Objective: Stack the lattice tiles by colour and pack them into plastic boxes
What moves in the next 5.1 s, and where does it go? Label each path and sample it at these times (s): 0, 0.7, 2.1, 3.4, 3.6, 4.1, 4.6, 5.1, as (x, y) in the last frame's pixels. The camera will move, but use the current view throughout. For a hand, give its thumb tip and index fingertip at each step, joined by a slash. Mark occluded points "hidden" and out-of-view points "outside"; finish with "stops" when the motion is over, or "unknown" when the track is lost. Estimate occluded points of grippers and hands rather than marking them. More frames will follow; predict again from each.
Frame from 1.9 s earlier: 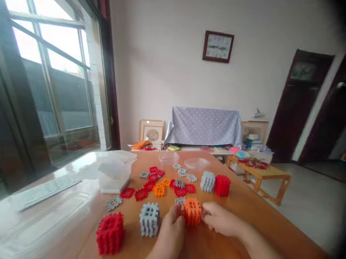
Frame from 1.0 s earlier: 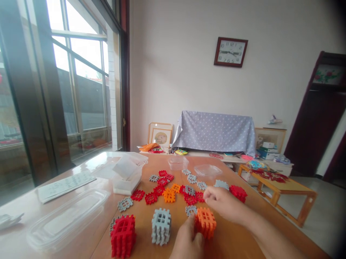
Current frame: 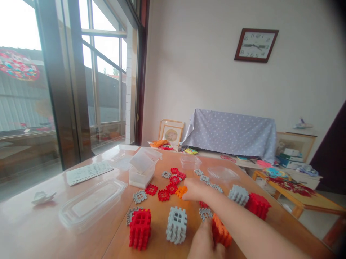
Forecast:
orange lattice tile: (182, 192) (226, 216) hidden hidden hidden hidden hidden hidden
orange lattice tile: hidden (185, 193) (182, 186) (230, 218) (231, 216) (231, 222) stops
left hand: (224, 254)/(223, 225) (221, 250)/(224, 226) (220, 256)/(220, 222) stops
right hand: (186, 200)/(185, 191) (236, 230)/(223, 214) (185, 193)/(181, 184) (238, 230)/(223, 208) (238, 227)/(224, 207) (239, 236)/(224, 216) (239, 233)/(223, 210) (238, 236)/(224, 214)

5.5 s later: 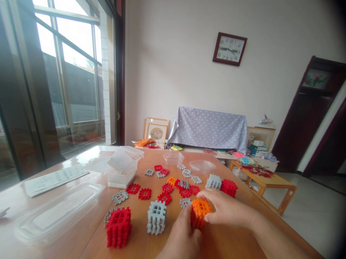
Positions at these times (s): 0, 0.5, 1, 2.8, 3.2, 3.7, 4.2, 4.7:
orange lattice tile: (172, 181) (172, 181) (172, 181) (171, 177) (187, 194) (218, 229) (222, 232) (216, 203)
left hand: (195, 234)/(198, 206) (195, 234)/(198, 207) (197, 237)/(194, 204) (197, 238)/(191, 207) (197, 240)/(194, 205) (196, 234)/(196, 208) stops
right hand: (209, 219)/(198, 202) (207, 214)/(197, 199) (211, 203)/(205, 196) (170, 173)/(172, 172) unknown

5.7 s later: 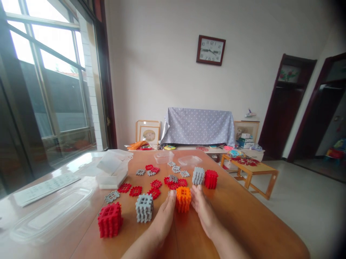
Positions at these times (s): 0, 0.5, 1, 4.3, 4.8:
stack of orange lattice tiles: (183, 199) (184, 200) (184, 200) (210, 189) (211, 190)

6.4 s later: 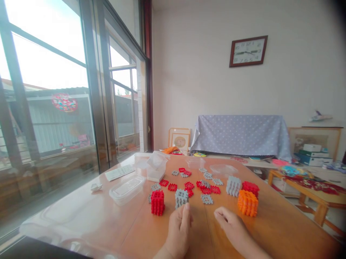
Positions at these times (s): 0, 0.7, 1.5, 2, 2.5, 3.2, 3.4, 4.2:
stack of grey lattice tiles: (182, 199) (182, 199) (183, 199) (183, 200) (185, 200) (192, 195) stops
left hand: (189, 206)/(191, 224) (175, 199)/(176, 194) (176, 196)/(175, 193) (173, 193)/(176, 192) (179, 185)/(185, 191) (183, 178)/(195, 188) (181, 177)/(192, 185) (179, 180)/(187, 185)
right hand: (216, 214)/(217, 222) (216, 212)/(218, 221) (216, 212)/(218, 220) (202, 217)/(203, 205) (187, 216)/(185, 203) (195, 208)/(192, 195) (197, 206)/(194, 194) (204, 201)/(200, 192)

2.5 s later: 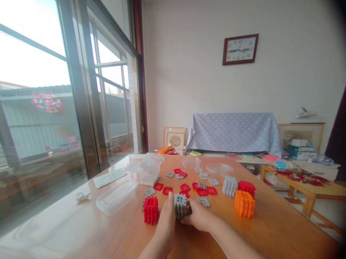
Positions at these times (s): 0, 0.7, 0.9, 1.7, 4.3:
stack of grey lattice tiles: (181, 206) (188, 199) stops
left hand: (173, 192)/(180, 196) (178, 182)/(191, 192) (176, 182)/(188, 189) (173, 185)/(182, 189) (173, 184)/(181, 190)
right hand: (183, 224)/(181, 209) (191, 214)/(188, 200) (193, 212)/(190, 198) (201, 205)/(196, 195) unknown

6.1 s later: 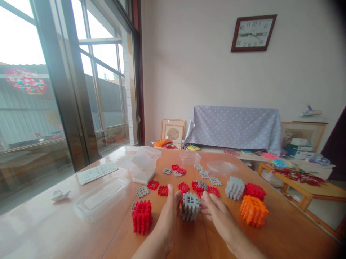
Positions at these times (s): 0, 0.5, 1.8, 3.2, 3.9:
right hand: (206, 192)/(200, 199) (189, 217)/(184, 233) (207, 195)/(206, 208) (206, 213)/(201, 216) (215, 198)/(211, 199)

